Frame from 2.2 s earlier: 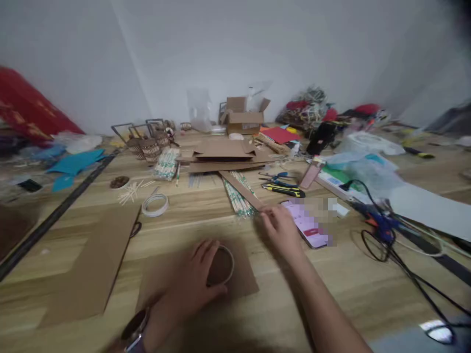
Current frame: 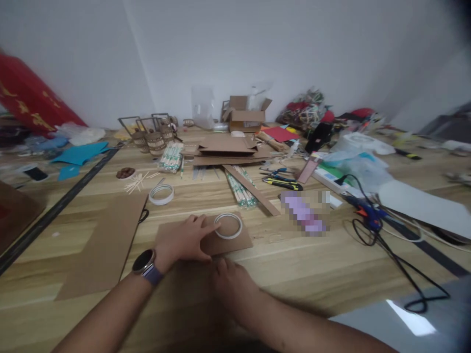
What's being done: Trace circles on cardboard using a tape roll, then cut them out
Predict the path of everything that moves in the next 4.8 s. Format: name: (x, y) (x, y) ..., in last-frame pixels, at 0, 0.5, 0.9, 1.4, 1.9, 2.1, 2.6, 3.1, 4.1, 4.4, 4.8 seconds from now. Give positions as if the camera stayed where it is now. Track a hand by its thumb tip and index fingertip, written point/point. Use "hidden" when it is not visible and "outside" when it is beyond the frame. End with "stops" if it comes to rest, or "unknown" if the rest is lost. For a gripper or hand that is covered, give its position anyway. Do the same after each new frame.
thin tape roll: (228, 226) (228, 226) (228, 226) (228, 226) (228, 226) (233, 237) (235, 236) stops
black and clear pen: hidden hidden hidden hidden (307, 221) (262, 243) (261, 255) stops
left hand: (207, 258)/(219, 225) (204, 254)/(215, 226) (198, 274)/(214, 238) (201, 255)/(223, 242) (205, 254)/(224, 231) (225, 271)/(224, 229) (226, 259)/(224, 228) (229, 261)/(230, 231) (234, 258)/(232, 229) stops
right hand: (220, 274)/(215, 273) (210, 272)/(210, 272) (274, 176)/(276, 171) unknown

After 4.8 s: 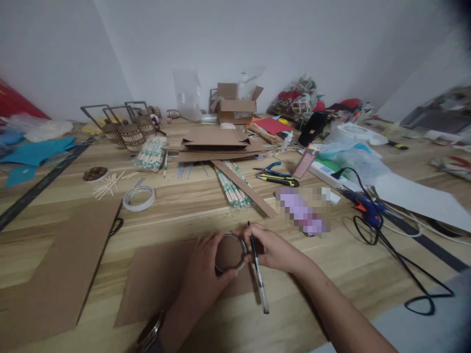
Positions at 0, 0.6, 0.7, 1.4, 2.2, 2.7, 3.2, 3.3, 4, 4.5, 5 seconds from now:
black and clear pen: (258, 269) (258, 268) (258, 269) (258, 267) (257, 267) (257, 266) (257, 267) (257, 266) (257, 266) (261, 266) (271, 224)
right hand: (244, 259)/(248, 247) (244, 260)/(248, 246) (244, 260)/(248, 246) (244, 256)/(249, 245) (244, 257)/(248, 246) (244, 256)/(248, 245) (244, 257)/(248, 246) (245, 257)/(248, 246) (244, 257)/(249, 246) (243, 253)/(247, 242) (255, 224)/(257, 226)

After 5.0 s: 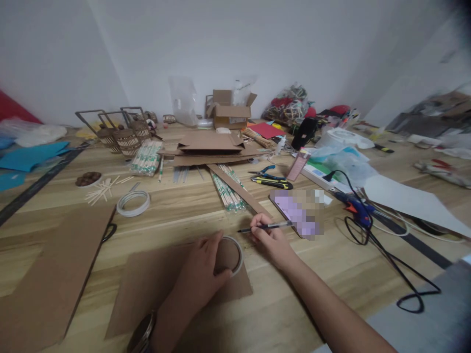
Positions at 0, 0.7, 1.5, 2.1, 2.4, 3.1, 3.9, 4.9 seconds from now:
black and clear pen: (266, 227) (251, 240) (251, 240) (251, 240) (246, 247) stops
right hand: (250, 227)/(252, 229) (231, 244)/(229, 244) (233, 240)/(235, 244) (232, 240)/(233, 243) (226, 253)/(228, 254) stops

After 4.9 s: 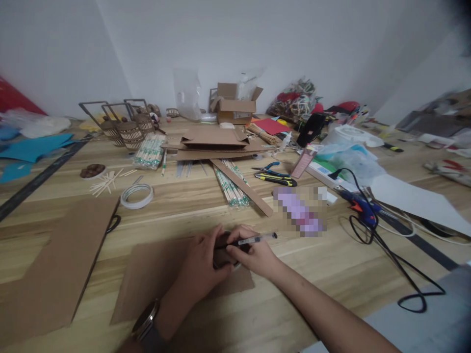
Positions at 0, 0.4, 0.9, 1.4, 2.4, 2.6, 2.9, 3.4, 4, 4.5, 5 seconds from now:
black and clear pen: (247, 241) (248, 240) (248, 235) (256, 250) (255, 231) (249, 236) stops
right hand: (228, 246)/(229, 246) (230, 245)/(231, 247) (236, 236)/(234, 239) (242, 259)/(235, 243) (240, 232)/(238, 235) (233, 241)/(231, 242) (231, 244)/(228, 243) (232, 244)/(233, 249) (234, 242)/(235, 248) (230, 242)/(228, 244) (232, 243)/(233, 249)

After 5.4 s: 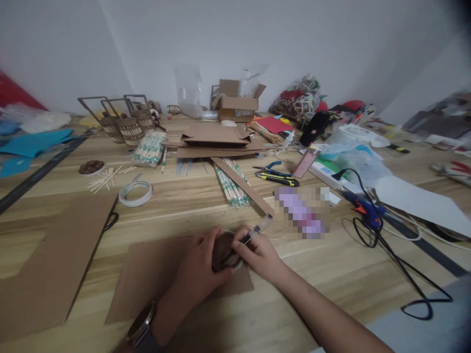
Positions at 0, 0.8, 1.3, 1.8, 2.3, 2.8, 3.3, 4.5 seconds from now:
black and clear pen: (247, 240) (245, 239) (244, 239) (245, 242) (247, 237) (243, 241) (257, 257) (247, 233)
right hand: (232, 240)/(233, 248) (228, 242)/(228, 245) (233, 237)/(233, 244) (231, 242)/(234, 251) (231, 240)/(236, 248) (228, 243)/(233, 251) (239, 262)/(241, 253) (229, 236)/(231, 251)

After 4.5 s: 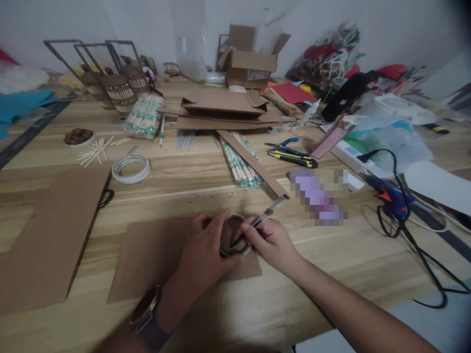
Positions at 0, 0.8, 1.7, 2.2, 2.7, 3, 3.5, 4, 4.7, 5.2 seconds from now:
black and clear pen: (260, 220) (261, 218) (256, 220) (259, 216) (267, 216) (258, 216) (267, 216) (261, 213) (279, 241) (272, 249)
right hand: (239, 222)/(240, 237) (242, 221)/(246, 238) (236, 226)/(242, 242) (241, 221)/(250, 238) (247, 221)/(249, 234) (241, 223)/(248, 239) (246, 223)/(250, 236) (244, 222)/(251, 236) (245, 231)/(242, 232) (238, 237)/(233, 233)

